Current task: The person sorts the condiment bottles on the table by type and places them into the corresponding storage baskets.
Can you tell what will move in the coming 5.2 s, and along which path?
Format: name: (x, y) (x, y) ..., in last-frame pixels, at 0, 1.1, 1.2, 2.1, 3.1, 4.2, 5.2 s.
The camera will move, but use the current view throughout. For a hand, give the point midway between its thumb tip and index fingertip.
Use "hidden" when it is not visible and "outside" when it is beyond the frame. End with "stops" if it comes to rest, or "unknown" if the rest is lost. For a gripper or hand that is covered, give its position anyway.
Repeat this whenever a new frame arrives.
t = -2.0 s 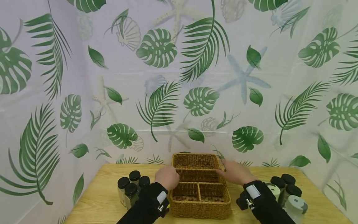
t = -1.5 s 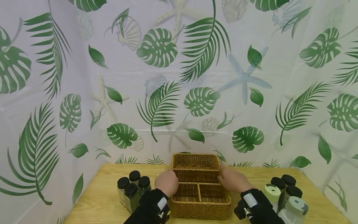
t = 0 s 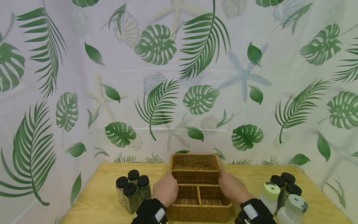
wicker basket with compartments: (198, 188) (198, 198) (198, 199) (199, 202) stops
shaker with pale green lid: (269, 197) (269, 197) (269, 197) (269, 197) (269, 197) (256, 191) (209, 167)
left hand: (179, 171) (177, 182) (177, 183) (177, 186) stops
right hand: (222, 166) (224, 176) (225, 177) (226, 185) (252, 177) (255, 177) (213, 155)

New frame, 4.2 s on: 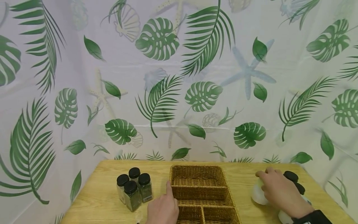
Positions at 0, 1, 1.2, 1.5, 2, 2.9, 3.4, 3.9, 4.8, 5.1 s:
shaker with pale green lid: (261, 191) (213, 167) (203, 169) (193, 173) (189, 174) stops
shaker with pale blue lid: (291, 212) (291, 212) (291, 212) (291, 212) (291, 212) (291, 212) (291, 212) (291, 212) (291, 212) (280, 213)
right hand: (258, 176) (215, 153) (205, 156) (195, 160) (190, 166) (192, 162) (214, 164) (246, 169) (280, 190) (281, 195)

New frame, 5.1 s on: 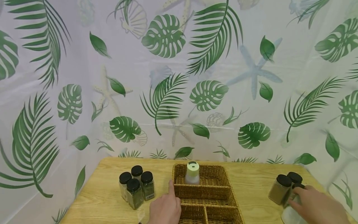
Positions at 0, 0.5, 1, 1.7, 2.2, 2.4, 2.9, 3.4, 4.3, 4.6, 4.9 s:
shaker with pale blue lid: (293, 214) (292, 214) (288, 212) (268, 197) (250, 184) (243, 179) (225, 171) (218, 171) (215, 175) stops
right hand: (286, 195) (286, 199) (282, 196) (264, 178) (247, 167) (241, 163) (225, 156) (217, 157) (214, 164) stops

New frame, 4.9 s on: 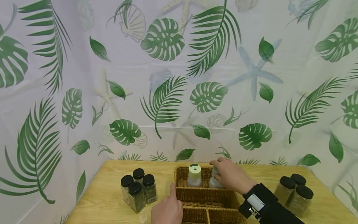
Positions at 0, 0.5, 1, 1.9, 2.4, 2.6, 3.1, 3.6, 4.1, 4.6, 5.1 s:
black-lidded jar of brown spice: (284, 190) (284, 190) (284, 190) (284, 190) (281, 193) (280, 193) (280, 193) (274, 190) (260, 186) (248, 184) (226, 186)
right hand: (215, 164) (222, 164) (247, 166) (275, 174) (278, 176) (280, 176) (278, 177) (271, 175) (258, 171) (245, 170) (226, 171)

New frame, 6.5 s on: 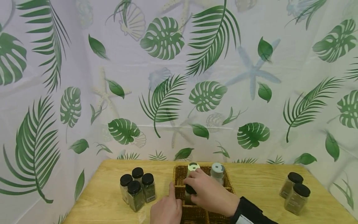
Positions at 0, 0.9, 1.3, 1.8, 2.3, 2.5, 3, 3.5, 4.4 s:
right hand: (192, 183) (188, 185) (189, 183) (207, 179) (236, 178) (250, 179) (275, 180) (285, 184) (290, 183)

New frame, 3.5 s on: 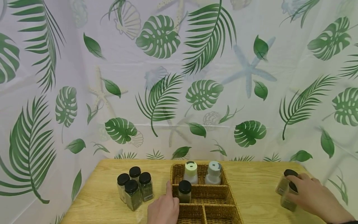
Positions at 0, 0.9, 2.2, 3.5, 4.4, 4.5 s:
black-lidded jar of grayish spice: (291, 197) (290, 196) (280, 190) (240, 182) (210, 187) (207, 189)
right hand: (281, 181) (286, 181) (274, 174) (240, 166) (212, 175) (211, 176)

